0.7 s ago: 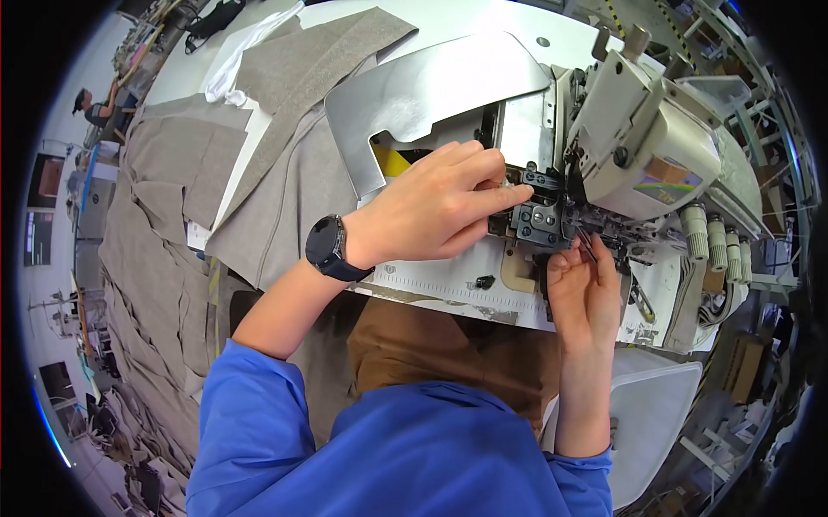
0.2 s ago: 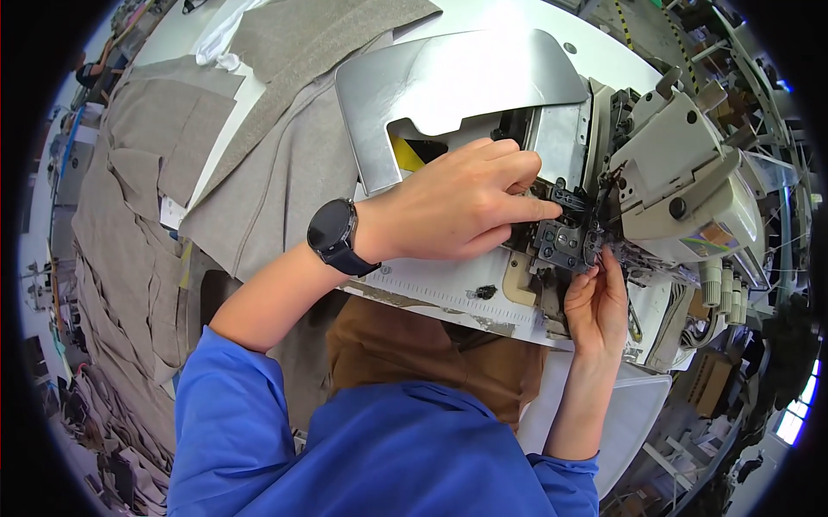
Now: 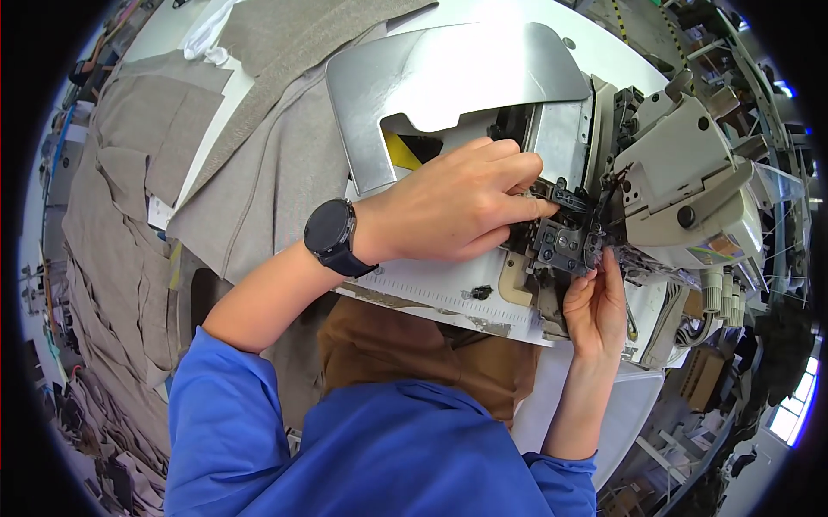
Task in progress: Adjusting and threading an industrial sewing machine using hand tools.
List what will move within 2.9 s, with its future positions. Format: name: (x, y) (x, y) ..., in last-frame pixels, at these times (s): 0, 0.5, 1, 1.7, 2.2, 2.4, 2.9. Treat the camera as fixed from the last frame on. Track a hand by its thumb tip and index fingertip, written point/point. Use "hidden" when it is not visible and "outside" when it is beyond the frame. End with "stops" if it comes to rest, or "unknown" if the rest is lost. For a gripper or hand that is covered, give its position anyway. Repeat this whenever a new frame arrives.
metal tweezers with yellow grip: (599, 260) (601, 265) (599, 264) (599, 452) (602, 386) (625, 491) (649, 419)
left hand: (501, 218)/(554, 214) (505, 227)/(542, 217) (509, 223)/(553, 212) (556, 349)/(582, 336) (532, 464)/(558, 461) (541, 479)/(574, 462) outside
right hand: (607, 254)/(600, 245) (614, 255)/(601, 247) (608, 253)/(600, 244) (604, 413)/(613, 426) (595, 378)/(578, 353) (593, 500)/(595, 478) (681, 436)/(657, 406)

